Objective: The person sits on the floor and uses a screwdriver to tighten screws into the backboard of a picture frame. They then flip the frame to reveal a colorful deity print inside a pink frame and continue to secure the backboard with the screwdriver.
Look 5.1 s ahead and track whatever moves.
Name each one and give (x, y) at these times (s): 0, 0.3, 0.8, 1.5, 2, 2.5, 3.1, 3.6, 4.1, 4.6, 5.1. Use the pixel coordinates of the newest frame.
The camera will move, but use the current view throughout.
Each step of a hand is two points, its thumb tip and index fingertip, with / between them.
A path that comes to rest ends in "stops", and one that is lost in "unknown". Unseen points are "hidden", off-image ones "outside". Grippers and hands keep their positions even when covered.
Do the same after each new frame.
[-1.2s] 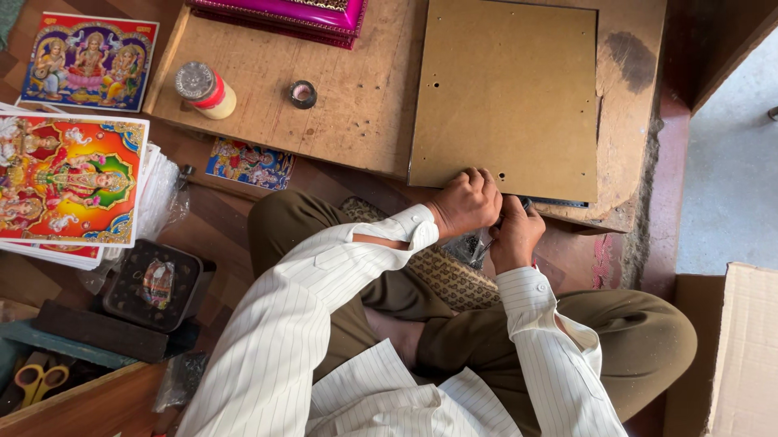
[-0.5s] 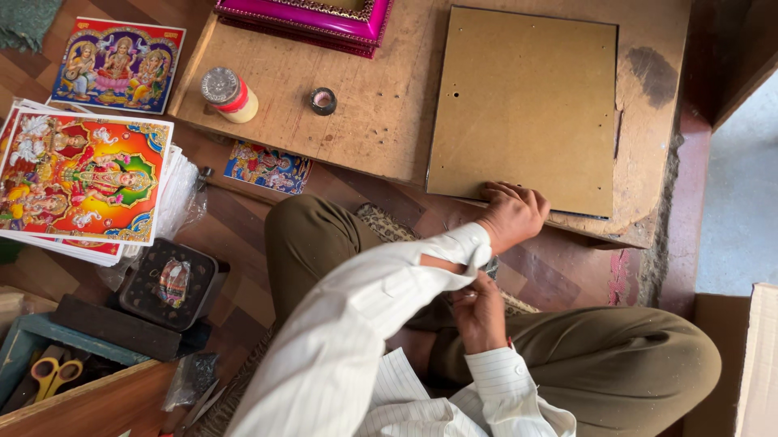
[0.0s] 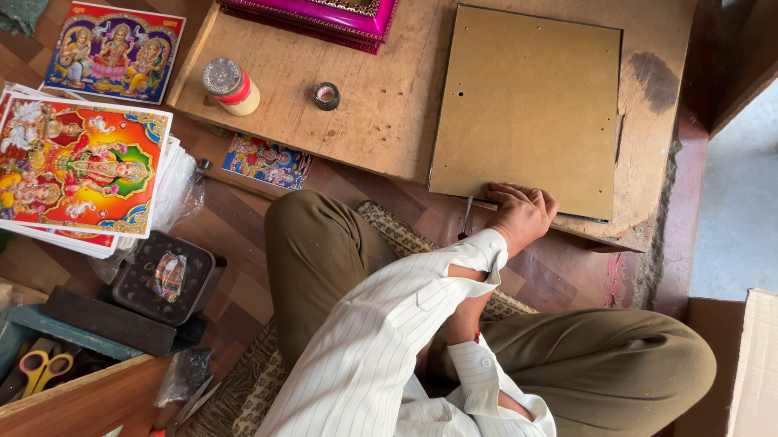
brown hardboard backboard: (530, 112) (530, 112) (530, 112) (530, 112) (530, 112) (530, 112) (530, 112) (537, 83) (553, 61) (545, 59) (539, 63)
pink picture frame with black back: (578, 215) (578, 215) (578, 215) (578, 215) (578, 215) (578, 215) (578, 215) (577, 178) (571, 129) (620, 135) (595, 133)
black-handled screwdriver: (463, 231) (461, 230) (458, 225) (453, 217) (450, 213) (451, 206) (451, 196) (653, 170) (693, 127) (689, 132) (667, 136)
left hand: (527, 202)/(533, 186) (527, 203)/(532, 187) (529, 202)/(533, 185) (523, 195)/(526, 179) (523, 196)/(528, 180) (489, 180)/(482, 177) (430, 161)/(426, 151) (425, 117)/(424, 114) (447, 94)/(434, 76) (532, 156)/(547, 117) (515, 131)/(514, 143)
right hand: (472, 259)/(478, 248) (464, 256)/(475, 246) (466, 248)/(477, 238) (465, 232)/(476, 224) (464, 222)/(475, 215) (456, 216)/(458, 211) (462, 206)/(456, 208) (625, 179)/(661, 165) (672, 132)/(687, 131) (671, 130)/(686, 129) (650, 134)/(665, 137)

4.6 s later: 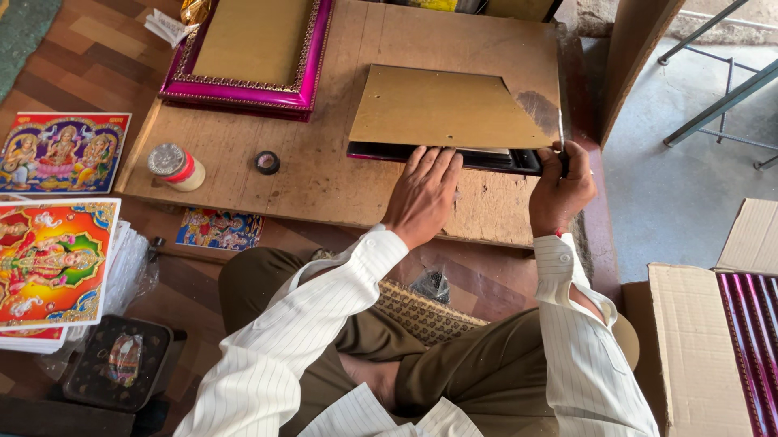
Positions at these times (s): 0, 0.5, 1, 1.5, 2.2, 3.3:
pink picture frame with black back: (450, 158) (437, 162) stops
black-handled screwdriver: (563, 148) (547, 154) stops
left hand: (450, 186)/(452, 153) (436, 168)/(437, 178) (433, 165)/(430, 177) (429, 162)/(426, 178) (434, 163)/(432, 174) (438, 165)/(438, 167)
right hand: (550, 149)/(560, 146) (534, 154)/(546, 155) stops

